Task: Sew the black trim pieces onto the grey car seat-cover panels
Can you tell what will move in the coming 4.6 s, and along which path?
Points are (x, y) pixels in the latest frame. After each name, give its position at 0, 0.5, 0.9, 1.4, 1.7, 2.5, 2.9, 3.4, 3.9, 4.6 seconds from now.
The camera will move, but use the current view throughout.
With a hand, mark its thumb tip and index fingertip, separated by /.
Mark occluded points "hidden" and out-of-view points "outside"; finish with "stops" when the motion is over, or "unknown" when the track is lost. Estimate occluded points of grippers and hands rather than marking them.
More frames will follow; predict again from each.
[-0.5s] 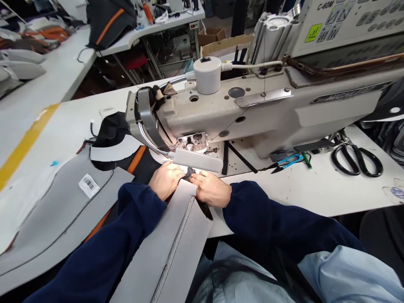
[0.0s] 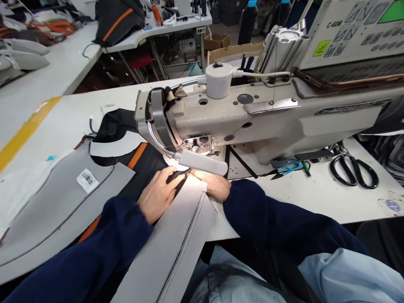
grey and black seat cover with orange stripe: (114, 198) (104, 189) (90, 196) (96, 191) (96, 189) (104, 187) (102, 188) (102, 184) (104, 182) (108, 183)
left hand: (173, 187)/(183, 178) (116, 203)/(128, 200) (170, 194)/(175, 181) (166, 176)/(170, 176) (172, 168)/(169, 175) (181, 170)/(184, 176) (182, 168)/(185, 175) (180, 166)/(181, 170) (182, 167)/(183, 171) (170, 154)/(176, 151)
right hand: (193, 179)/(188, 180) (182, 181)/(184, 181) (182, 192)/(189, 191) (183, 191)/(179, 182) (184, 192)/(181, 184) (184, 187)/(180, 180) (180, 189)/(176, 183) (176, 198)/(176, 195) (182, 196)/(177, 194) (192, 247)/(172, 245)

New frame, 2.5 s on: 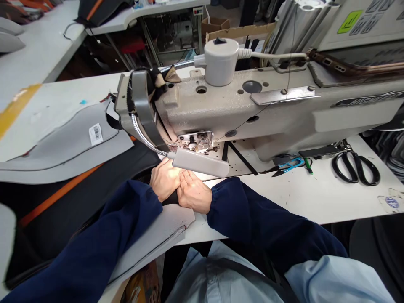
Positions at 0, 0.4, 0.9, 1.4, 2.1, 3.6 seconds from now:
grey and black seat cover with orange stripe: (88, 189) (87, 190) (86, 185) (89, 183) (93, 185) (76, 186)
left hand: (177, 168)/(179, 174) (177, 166)/(181, 174) (175, 164)/(177, 168) (178, 165)/(179, 169) (164, 151)/(171, 147) (166, 168)/(175, 168)
right hand: (179, 186)/(175, 178) (176, 188)/(172, 181) (171, 198)/(171, 194) (178, 195)/(173, 193) (188, 250)/(167, 249) (176, 249)/(155, 240)

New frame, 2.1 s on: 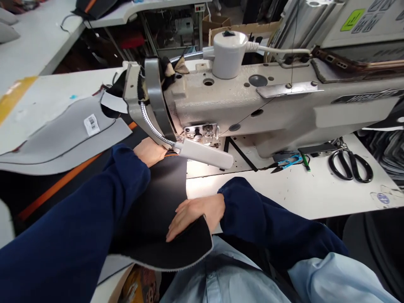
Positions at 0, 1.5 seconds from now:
grey and black seat cover with orange stripe: (95, 177) (78, 176)
left hand: (165, 146)/(173, 143) (167, 163)/(176, 163)
right hand: (189, 242)/(168, 241) (177, 241)/(157, 232)

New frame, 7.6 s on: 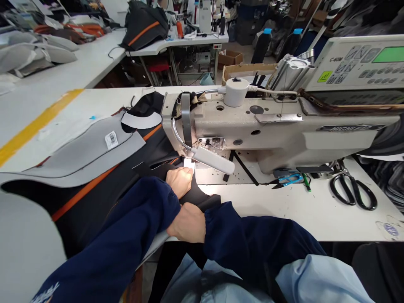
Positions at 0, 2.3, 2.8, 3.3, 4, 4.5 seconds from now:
grey and black seat cover with orange stripe: (101, 185) (110, 168) (111, 159) (104, 145) (105, 144) (105, 139)

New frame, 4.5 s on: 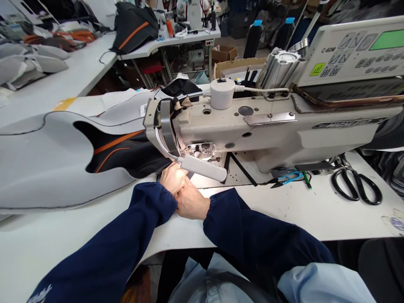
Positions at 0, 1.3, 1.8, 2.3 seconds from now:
left hand: (182, 174)/(184, 176) (184, 175)/(189, 176) (184, 172)/(188, 174) (162, 172)/(163, 163)

